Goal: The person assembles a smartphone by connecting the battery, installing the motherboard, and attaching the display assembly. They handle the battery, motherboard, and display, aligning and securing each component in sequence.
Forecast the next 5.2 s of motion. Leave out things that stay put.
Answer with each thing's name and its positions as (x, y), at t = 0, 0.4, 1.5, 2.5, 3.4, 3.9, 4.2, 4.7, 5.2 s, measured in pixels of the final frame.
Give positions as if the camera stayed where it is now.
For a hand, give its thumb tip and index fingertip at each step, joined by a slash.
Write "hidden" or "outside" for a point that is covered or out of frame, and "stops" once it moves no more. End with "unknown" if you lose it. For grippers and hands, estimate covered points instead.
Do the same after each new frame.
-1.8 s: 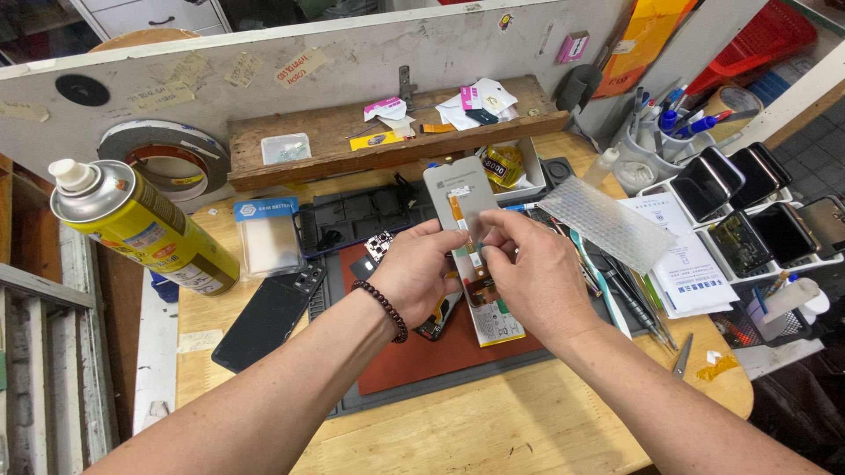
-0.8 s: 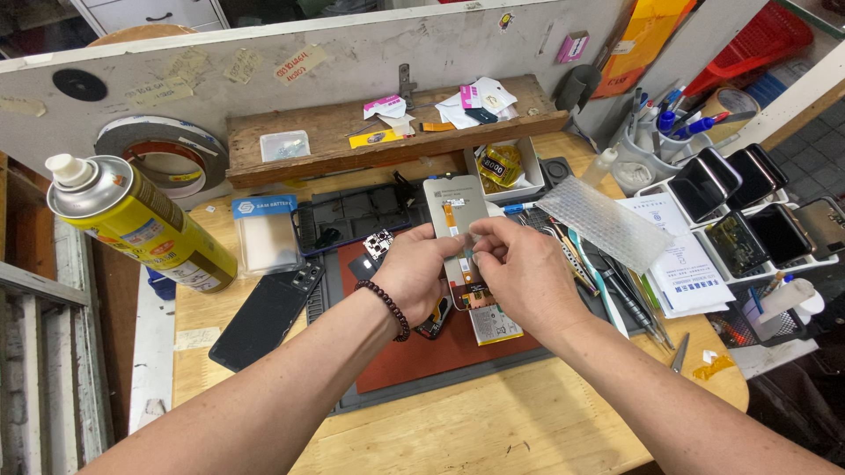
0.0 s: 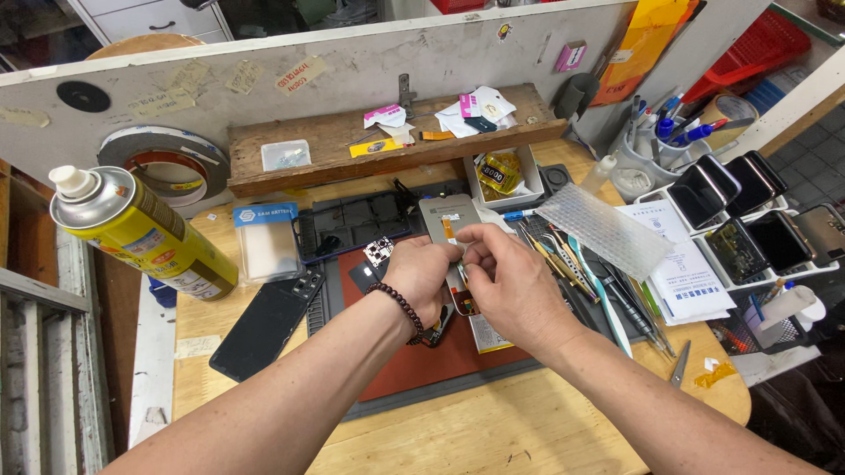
smartphone display panel: (457, 249) (444, 248) (420, 270) (453, 258) (407, 246) (386, 316) (378, 316) (356, 318) (358, 315)
left hand: (458, 246)/(465, 238) (448, 250)/(458, 242) (414, 263)/(420, 258) (397, 258)/(419, 244) (397, 196)/(415, 194) (407, 272)/(420, 272) (395, 273)/(403, 273) (371, 270)/(381, 268) (373, 267)/(380, 267)
right hand: (472, 266)/(465, 238) (464, 276)/(450, 245) (514, 263)/(511, 259) (486, 244)/(480, 244) (462, 268)/(463, 276) (474, 278)/(472, 276) (470, 261)/(469, 255) (462, 255)/(459, 232) (455, 257)/(451, 228)

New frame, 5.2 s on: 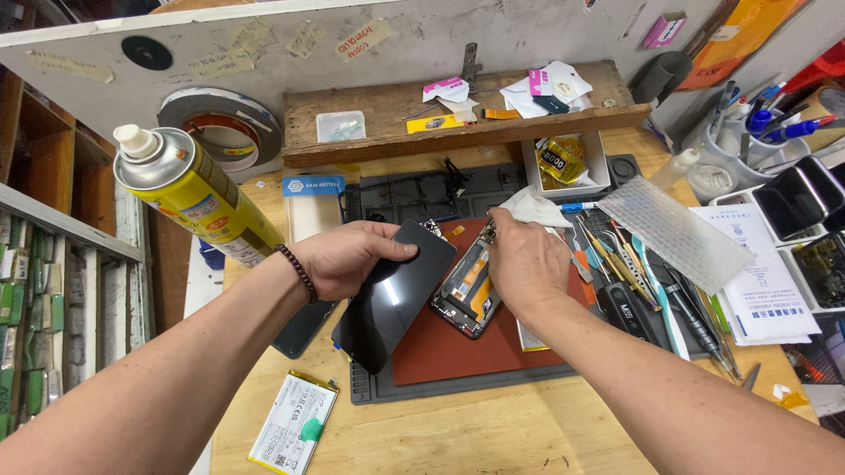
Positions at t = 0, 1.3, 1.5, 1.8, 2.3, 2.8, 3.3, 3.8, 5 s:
smartphone display panel: (396, 296) (409, 306) (407, 303) (406, 304) (405, 304) (413, 315) (422, 331) (421, 336) (449, 318)
left hand: (415, 248)/(423, 250) (430, 258)/(436, 258) (424, 255)/(436, 253) (424, 255)/(438, 252) (424, 256)/(435, 254) (431, 265)/(443, 264) (439, 283)/(450, 284) (441, 291)/(453, 292) (469, 268)/(474, 268)
right hand: (499, 245)/(498, 215) (499, 240)/(498, 225) (496, 247)/(499, 229) (496, 252)/(499, 247) (493, 258)/(498, 253) (494, 256)/(498, 252) (496, 258)/(496, 255) (492, 258)/(497, 255) (516, 263)/(508, 242)

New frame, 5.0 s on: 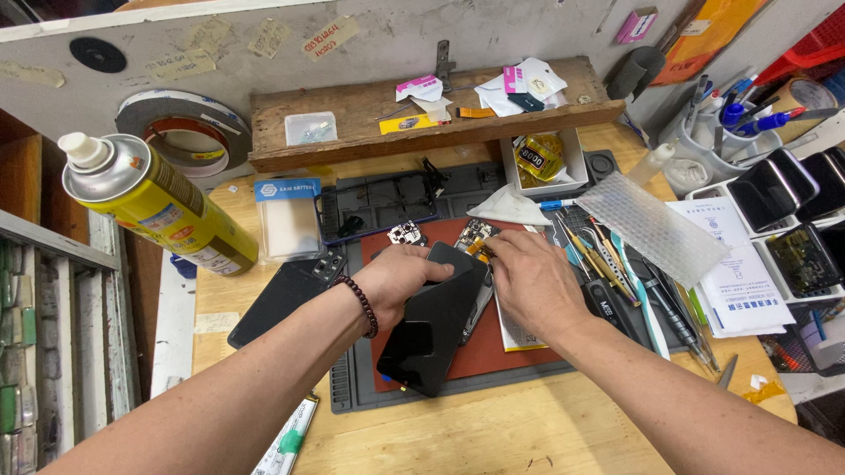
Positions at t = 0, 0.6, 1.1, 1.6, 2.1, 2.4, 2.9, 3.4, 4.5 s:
smartphone display panel: (433, 319) (432, 327) (432, 325) (426, 327) (422, 326) (425, 324) (427, 330) (425, 319) (425, 258)
white phone battery with green tab: (519, 327) (519, 327) (519, 327) (519, 327) (519, 327) (519, 327) (519, 327) (520, 310) (460, 293)
left hand: (452, 269)/(457, 268) (458, 281)/(466, 275) (463, 288)/(474, 253) (465, 292)/(475, 255) (461, 292)/(473, 252) (460, 292)/(470, 253) (466, 295)/(467, 254) (454, 282)/(457, 268) (443, 217)/(450, 230)
right hand: (498, 262)/(490, 241) (495, 268)/(484, 243) (498, 271)/(482, 247) (492, 271)/(482, 247) (488, 267)/(484, 255) (491, 263)/(481, 245) (500, 269)/(477, 246) (520, 296)/(545, 259) (475, 287)/(471, 288)

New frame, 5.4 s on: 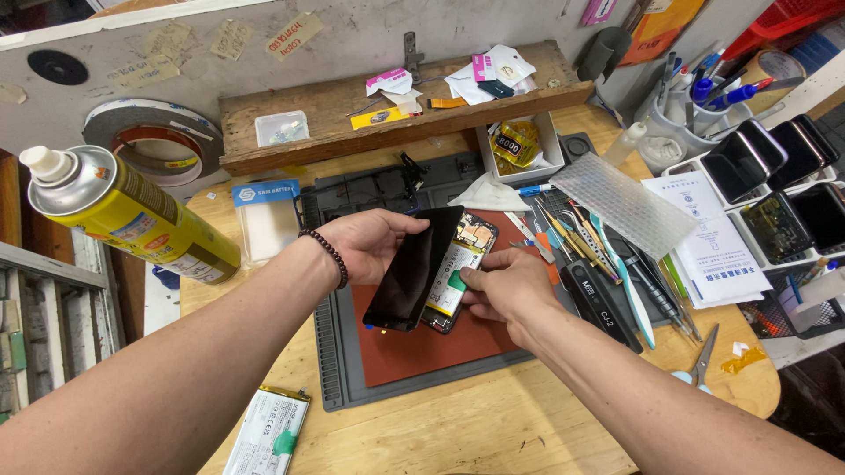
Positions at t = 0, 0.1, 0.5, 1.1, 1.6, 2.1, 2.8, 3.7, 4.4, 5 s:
smartphone display panel: (413, 268) (415, 269) (412, 265) (414, 267) (414, 281) (399, 285) (416, 297) (418, 297) (425, 300) (424, 302)
left hand: (426, 222)/(437, 236) (424, 223)/(436, 235) (421, 217)/(434, 228) (422, 220)/(434, 233) (426, 231)/(435, 242) (425, 238)/(421, 252) (437, 245)/(438, 255) (435, 245)/(437, 256) (441, 248)/(442, 253) (446, 252)/(443, 255)
right hand: (465, 272)/(475, 267) (464, 270)/(474, 268) (496, 271)/(497, 270) (470, 267)/(474, 267) (469, 266)/(471, 266) (467, 263)/(469, 264) (464, 264)/(475, 255) (476, 237)/(476, 234) (474, 241)/(480, 234) (478, 242)/(484, 234)

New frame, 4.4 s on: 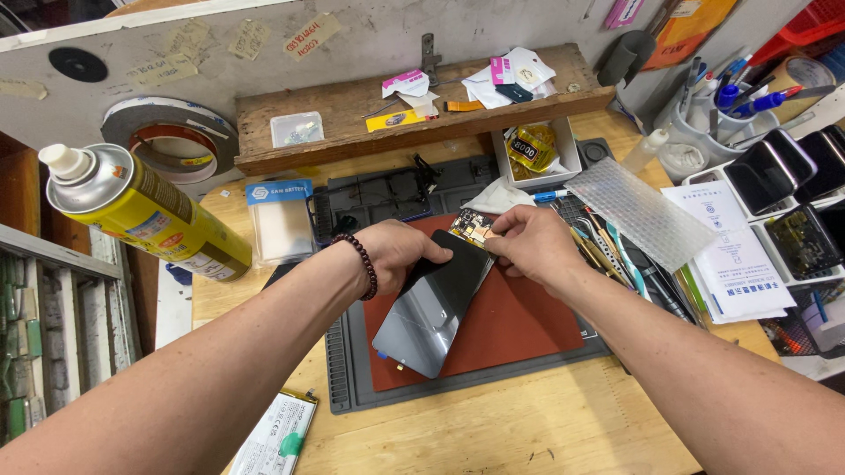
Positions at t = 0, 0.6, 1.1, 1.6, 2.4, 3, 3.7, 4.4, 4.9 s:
smartphone display panel: (434, 303) (433, 306) (434, 308) (434, 308) (428, 307) (428, 312) (422, 317) (446, 337) (457, 333)
open phone frame with motherboard: (473, 230) (473, 230) (473, 230) (473, 230) (473, 230) (473, 230) (462, 245) (459, 247) (454, 253)
left hand: (452, 251)/(452, 256) (456, 256)/(454, 258) (456, 259)/(452, 260) (455, 259)/(451, 261) (455, 264)/(449, 263) (455, 270)/(443, 267) (448, 280)/(429, 264) (452, 288)/(443, 282) (444, 265)/(435, 270)
right hand: (485, 246)/(491, 238) (489, 246)/(495, 238) (488, 246)/(495, 237) (487, 246)/(495, 239) (487, 245)/(499, 237) (484, 246)/(496, 236) (494, 250)/(506, 225) (494, 263)/(512, 228) (493, 249)/(516, 209)

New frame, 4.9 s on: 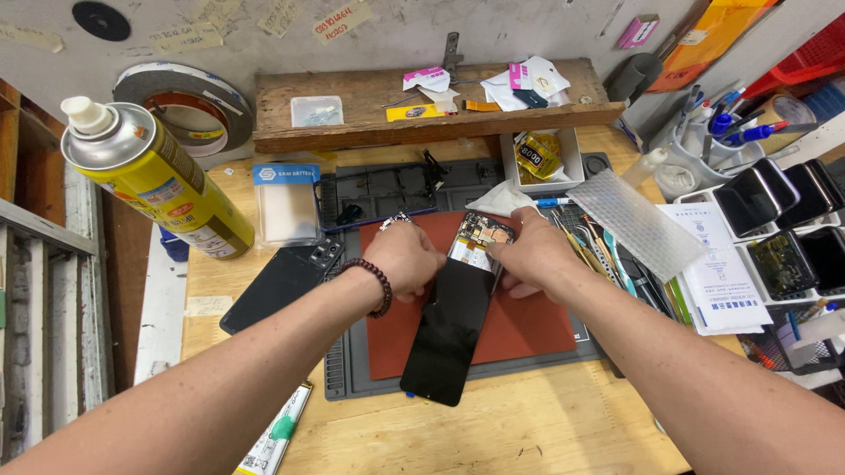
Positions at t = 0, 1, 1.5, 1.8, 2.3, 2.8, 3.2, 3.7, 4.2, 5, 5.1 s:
left hand: (442, 263)/(432, 267) (457, 258)/(449, 252) stops
right hand: (491, 251)/(514, 214) (496, 259)/(517, 263) (489, 238)/(514, 264) stops

